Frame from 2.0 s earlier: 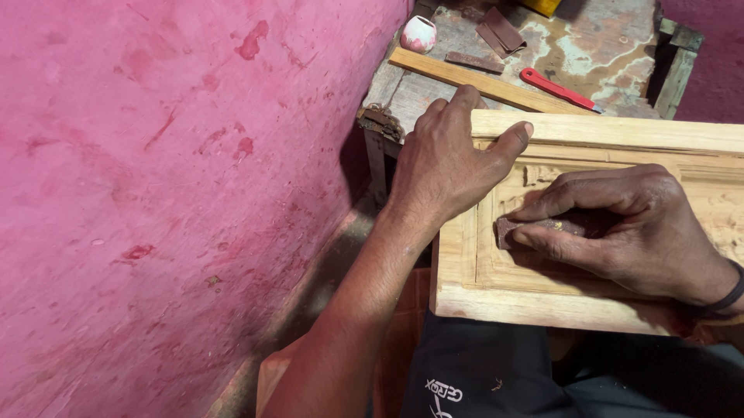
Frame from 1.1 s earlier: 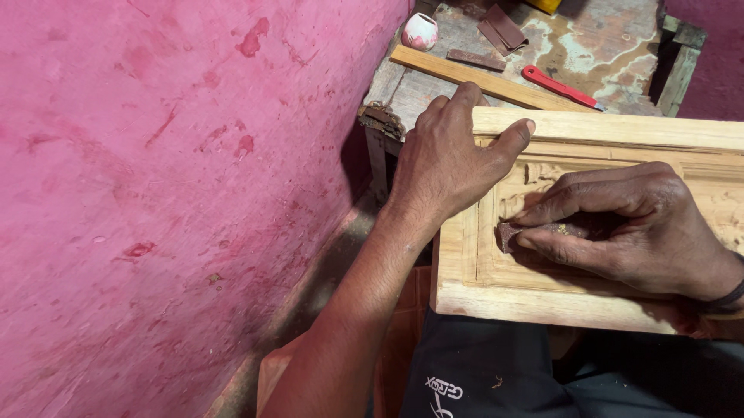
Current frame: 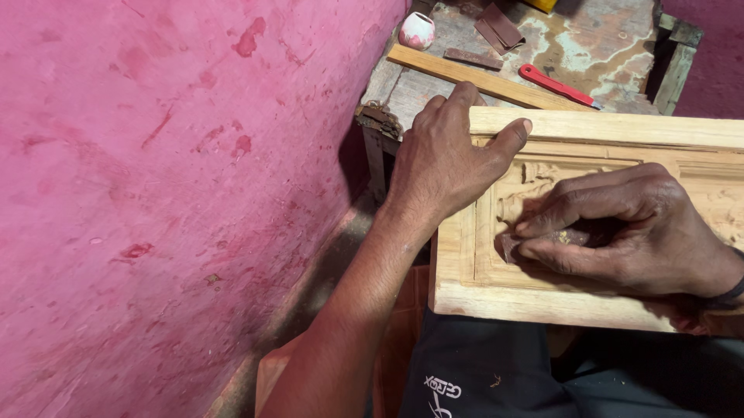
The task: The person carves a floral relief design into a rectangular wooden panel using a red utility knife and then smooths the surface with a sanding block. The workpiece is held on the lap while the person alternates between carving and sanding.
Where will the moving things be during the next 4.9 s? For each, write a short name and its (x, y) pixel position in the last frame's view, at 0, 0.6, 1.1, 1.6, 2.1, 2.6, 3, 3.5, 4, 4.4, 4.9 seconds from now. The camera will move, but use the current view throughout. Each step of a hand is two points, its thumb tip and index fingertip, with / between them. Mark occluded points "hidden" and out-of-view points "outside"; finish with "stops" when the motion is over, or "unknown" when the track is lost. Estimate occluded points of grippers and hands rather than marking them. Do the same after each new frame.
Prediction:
brown sandpaper strip: (546, 238) (551, 236) (536, 224) (506, 230) (506, 231) (550, 236) (555, 239) (598, 143) (560, 159) (532, 148) (539, 158)
left hand: (526, 129)/(470, 90) (519, 124)/(472, 90) (522, 124)/(469, 92) (524, 121)/(468, 87) (520, 124)/(470, 93) (523, 125)/(469, 90) (523, 126)/(469, 91) (541, 119)/(503, 104) (539, 127)/(518, 129) (510, 104)/(478, 122) (515, 108)/(490, 120)
right hand: (533, 257)/(527, 238) (533, 254)/(523, 234) (528, 238)/(523, 213) (527, 241)/(522, 215) (526, 243)/(523, 215) (531, 247)/(525, 225) (537, 248)/(532, 232) (622, 129)/(617, 116) (590, 147)/(579, 129) (726, 80)/(715, 81) (586, 109)/(594, 101)

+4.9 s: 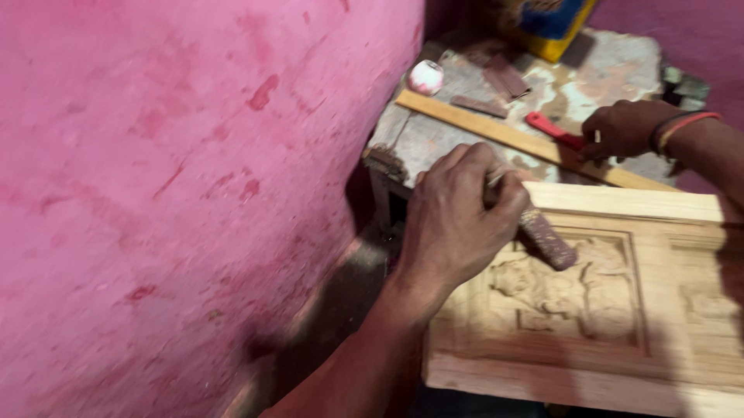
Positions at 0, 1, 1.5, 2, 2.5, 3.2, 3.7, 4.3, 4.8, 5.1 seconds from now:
brown sandpaper strip: (537, 229) (537, 226) (540, 221) (546, 226) (443, 111) (409, 138) stops
red utility knife: (560, 134) (612, 49) (636, 263) (655, 306) (650, 285) outside (705, 232) (669, 280) (646, 320) (615, 331)
carved wooden panel: (604, 296) (604, 296) (604, 296) (604, 296) (604, 296) (622, 291) (610, 294) (598, 295) (589, 298) (579, 299)
left hand: (514, 178)/(489, 187) (516, 175)/(492, 185) (522, 172)/(496, 181) (527, 177)/(499, 182) (379, 111)/(397, 108) (434, 135)/(439, 127) (437, 136)/(429, 124) (437, 134)/(431, 125) (431, 135)/(423, 124) (436, 132)/(429, 122)
right hand: (587, 157)/(595, 150) (592, 95)/(621, 97) (636, 222)/(606, 243) (598, 287)/(596, 282) (649, 257)/(620, 244) outside (726, 217)/(714, 213) (659, 261)/(634, 254) (613, 305)/(598, 288) (561, 315)/(560, 303)

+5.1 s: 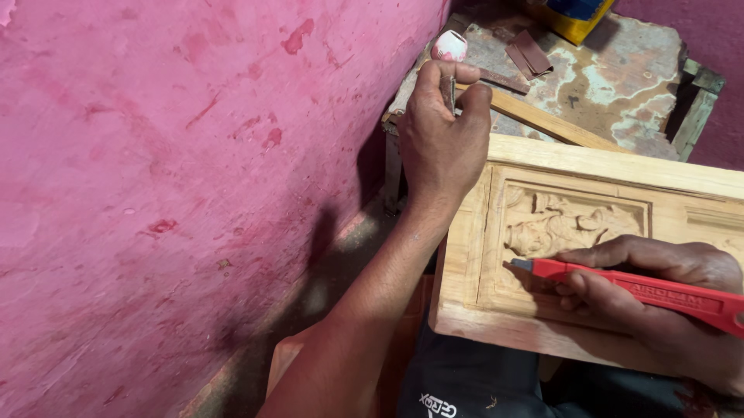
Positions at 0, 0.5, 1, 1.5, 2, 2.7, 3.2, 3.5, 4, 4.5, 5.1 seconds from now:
red utility knife: (639, 289) (637, 287) (726, 272) (701, 250) (665, 265) (631, 285) (637, 290) (638, 292) (642, 272) (631, 254) (654, 247)
carved wooden panel: (610, 253) (611, 253) (626, 261) (626, 261) (626, 261) (601, 254) (608, 253) (615, 253) (613, 253) (607, 259) (624, 258)
left hand: (480, 82)/(473, 74) (492, 76)/(482, 67) (663, 246)/(617, 236) (636, 213)/(607, 217) (463, 71)/(432, 40) (516, 100)/(486, 120) (514, 102)/(485, 122) (515, 102)/(485, 123) (515, 108)/(480, 127) (518, 111)/(479, 131) (519, 113)/(472, 157)
right hand: (578, 282)/(576, 273) (592, 281)/(568, 266) (662, 251)/(638, 239) (688, 241)/(663, 240) (636, 260)/(613, 245) (591, 283)/(575, 264) (587, 280)/(577, 271) (584, 286)/(576, 274) (599, 277)/(579, 260) (581, 279)/(564, 262) (612, 258)/(566, 240)

